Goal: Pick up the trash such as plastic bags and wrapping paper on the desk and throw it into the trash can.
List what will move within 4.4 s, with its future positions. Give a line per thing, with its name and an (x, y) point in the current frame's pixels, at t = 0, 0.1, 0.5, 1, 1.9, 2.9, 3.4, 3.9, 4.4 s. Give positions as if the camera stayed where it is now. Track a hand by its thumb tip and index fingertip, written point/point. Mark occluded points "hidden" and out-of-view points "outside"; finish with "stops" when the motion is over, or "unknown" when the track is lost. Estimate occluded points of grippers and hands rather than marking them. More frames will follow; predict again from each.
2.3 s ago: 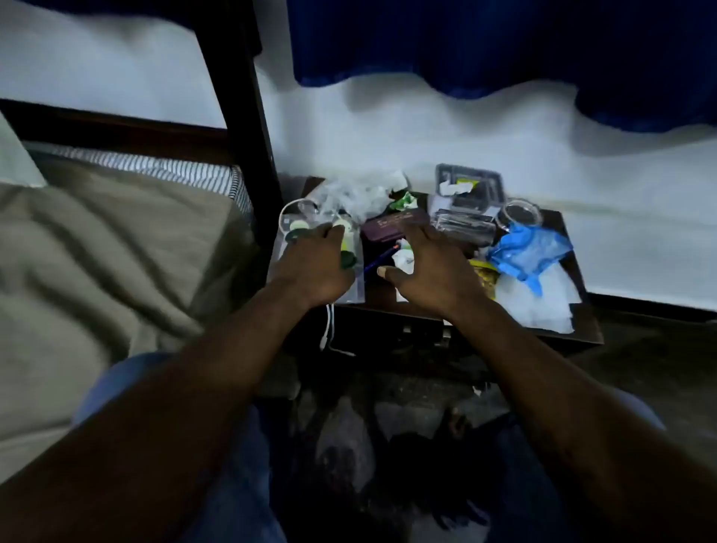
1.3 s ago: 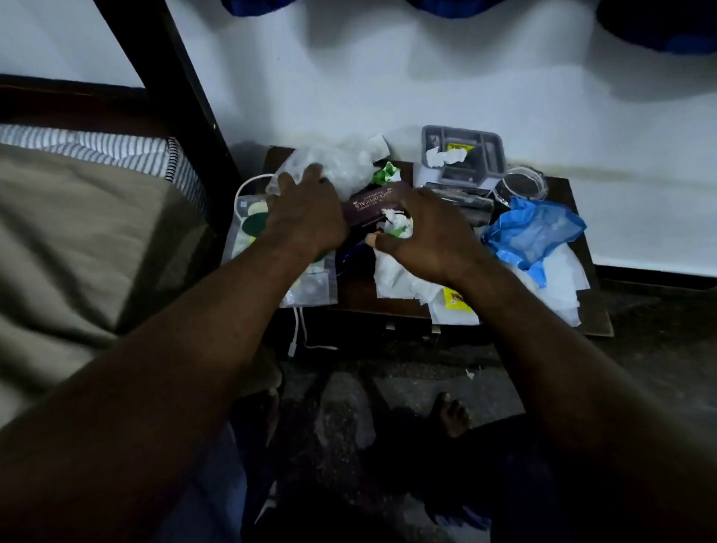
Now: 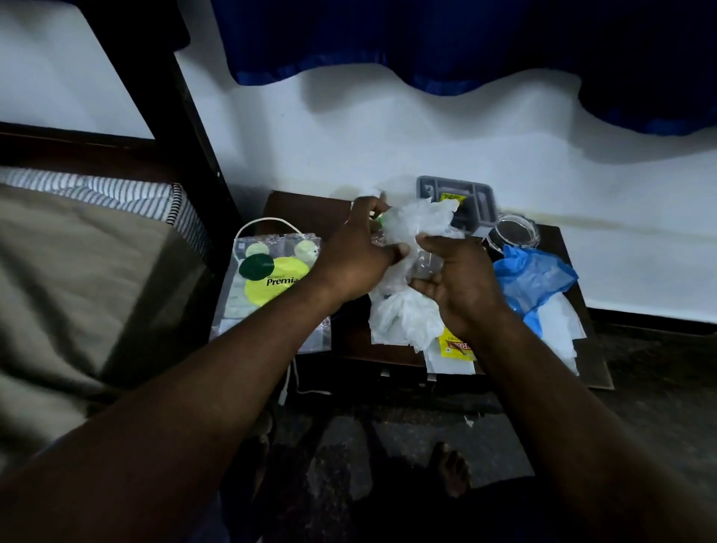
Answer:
clear crumpled plastic bag: (417, 233) (424, 239) (442, 257) (447, 254) (440, 262) (397, 276) (426, 265) (525, 265) (540, 277)
white paper scrap: (364, 206) (364, 206) (364, 206) (364, 201) (364, 194) (377, 246) hidden hidden hidden
blue plastic wrapper: (532, 280) (532, 280) (532, 280) (532, 280) (532, 280) (532, 280) (532, 280) (507, 296) (500, 281)
left hand: (410, 248)/(392, 216) (416, 258)/(400, 231) (437, 259)/(415, 256) (408, 215)/(420, 217) (360, 221)/(358, 207) (371, 252)/(367, 247) (406, 234)/(412, 219) (486, 283)/(499, 270) (533, 350)/(535, 297)
right hand: (418, 238)/(412, 236) (427, 250)/(410, 249) (479, 224)/(412, 236) (447, 234)/(452, 220) (432, 222)/(442, 220) (376, 260)/(372, 237) (417, 206)/(422, 230) (528, 223)/(535, 219) (545, 229)/(541, 237)

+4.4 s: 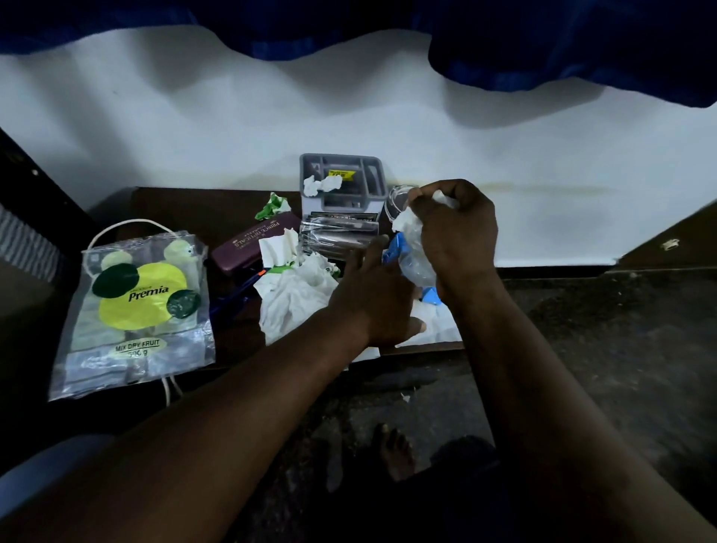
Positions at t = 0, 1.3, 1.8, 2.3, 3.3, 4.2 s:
clear crumpled plastic bag: (414, 246) (463, 218) (404, 241) (334, 260) (224, 293) (218, 297)
blue plastic wrapper: (399, 255) (427, 195) (350, 192) (282, 220) (101, 304) (58, 318)
Premia dry fruit bag: (137, 311) (137, 311) (137, 311) (137, 311) (147, 319) (154, 291)
left hand: (427, 322)/(426, 267) (402, 228)/(419, 209) (320, 178)/(318, 156) (294, 131)/(281, 168) (151, 242)/(150, 246) (140, 261)/(124, 254)
right hand: (417, 195)/(417, 205) (506, 139)/(490, 173) (405, 160)/(395, 197) (287, 204)/(296, 212) (187, 255)/(170, 248) (158, 284)/(189, 275)

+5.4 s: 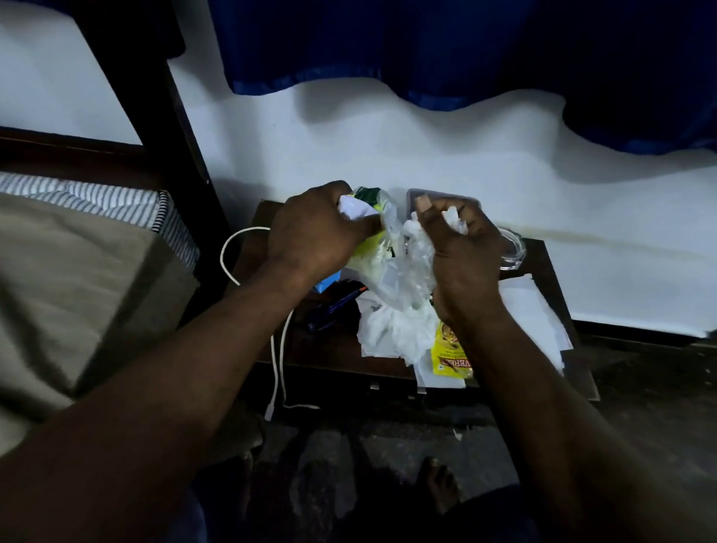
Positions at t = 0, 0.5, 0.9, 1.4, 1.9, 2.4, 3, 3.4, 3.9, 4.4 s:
clear crumpled plastic bag: (419, 257) (451, 274) (471, 284) (488, 311) (451, 320) (382, 272) (373, 261) (382, 263) hidden hidden
blue plastic wrapper: (330, 274) (368, 277) (428, 309) (452, 337) (421, 320) (345, 271) (330, 274) (339, 275) (416, 320) (536, 398)
Premia dry fruit bag: (375, 246) (404, 254) (460, 280) (425, 279) (395, 277) (369, 276) (355, 269) (365, 270) hidden hidden
crumpled white plastic bag: (398, 328) (398, 328) (398, 328) (398, 328) (398, 328) (381, 325) (360, 322) (430, 260) (449, 285) (552, 333)
left hand: (382, 217)/(343, 225) (376, 225)/(401, 196) (488, 214)/(455, 244) (537, 265)/(516, 246) (483, 267)/(482, 251) (393, 225)/(394, 216) (382, 227)/(382, 218) (391, 233)/(391, 228) (481, 265)/(466, 261) (599, 340)/(616, 307)
right hand: (421, 204)/(426, 209) (455, 200)/(451, 222) (525, 204)/(474, 216) (525, 241)/(506, 227) (530, 226)/(453, 239) (401, 330)/(415, 323) (377, 323)/(375, 296) (440, 252)/(449, 225) (492, 249)/(466, 251) (631, 320)/(588, 313)

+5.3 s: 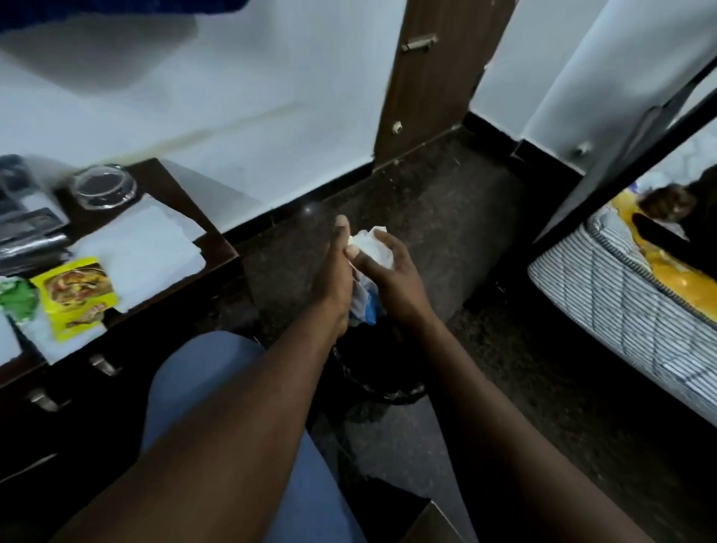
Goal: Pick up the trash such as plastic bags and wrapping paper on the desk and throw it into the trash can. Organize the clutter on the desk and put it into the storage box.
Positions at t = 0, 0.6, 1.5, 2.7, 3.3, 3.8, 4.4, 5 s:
blue plastic wrapper: (365, 307) (367, 340) (352, 331) hidden (317, 323) (317, 323) hidden hidden
crumpled white plastic bag: (371, 252) (387, 304) (367, 305) (340, 295) stops
left hand: (345, 219)/(379, 240) (379, 268)/(394, 303) (334, 268)/(328, 293) (332, 295)/(327, 288) (314, 281)/(326, 269) (212, 273)/(235, 252) outside outside
right hand: (349, 252)/(371, 234) (366, 305)/(392, 296) (353, 305)/(376, 298) (336, 310)/(342, 301) (335, 280)/(327, 278) (251, 265)/(240, 266) outside outside

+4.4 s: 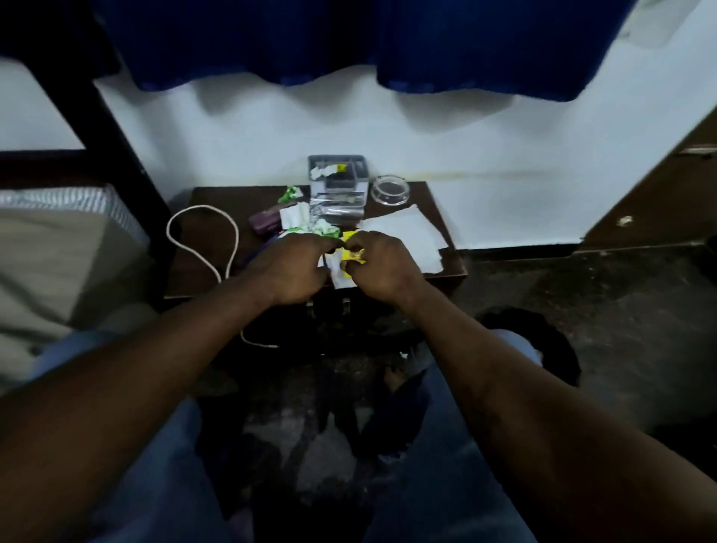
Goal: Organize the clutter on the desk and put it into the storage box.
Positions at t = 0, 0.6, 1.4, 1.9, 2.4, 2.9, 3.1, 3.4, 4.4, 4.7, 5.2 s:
torn white paper scrap: (324, 171) (324, 171) (328, 170) (301, 166) (285, 191) hidden hidden hidden hidden hidden hidden
small green and white wrapper: (291, 195) (291, 195) (291, 195) (291, 195) (295, 191) (296, 198) (300, 196) (299, 196) (290, 195) (294, 173) (290, 186)
left hand: (326, 271)/(341, 244) (305, 236)/(313, 221) (330, 207)/(333, 173) (276, 165)/(282, 159) (282, 176)/(277, 173) (286, 192)/(294, 184) (291, 186)/(293, 184) (288, 188)/(290, 180) (276, 186)/(274, 188) (289, 157)/(280, 158) (293, 187)/(294, 184)
right hand: (346, 265)/(344, 252) (319, 236)/(321, 226) (351, 197)/(344, 188) (331, 197)/(324, 191) (316, 199)/(312, 197) (315, 199)/(315, 201) (317, 201)/(317, 204) (316, 202)/(317, 204) (312, 204)/(314, 207) (314, 206)/(313, 208) (308, 225)/(311, 225)

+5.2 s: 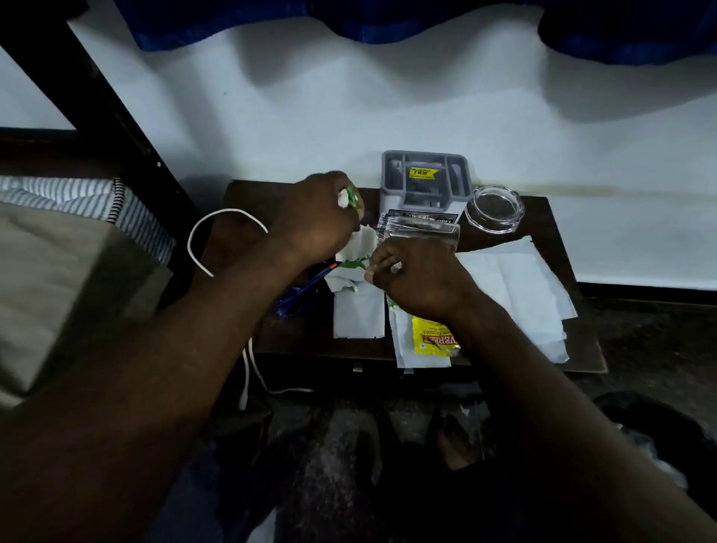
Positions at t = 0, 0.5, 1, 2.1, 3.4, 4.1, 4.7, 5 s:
small green and white wrapper: (350, 198) hidden hidden (369, 222) hidden (355, 218) hidden hidden
crumpled white and green paper: (353, 262) (364, 247) (378, 259) (370, 267) (365, 267) (358, 259) hidden hidden
left hand: (353, 213)/(355, 208) (371, 258)/(358, 266) (370, 261)/(383, 245) (362, 234)/(381, 225) (357, 279)/(354, 254) (360, 228)/(348, 221) (381, 249)/(367, 253) (392, 273)/(399, 250)
right hand: (368, 272)/(373, 271) (363, 279)/(381, 282) (385, 274)/(391, 274) (383, 257)/(383, 259) (373, 272)/(378, 272) (379, 266)/(379, 265) (417, 257)/(412, 261) (440, 266)/(424, 266)

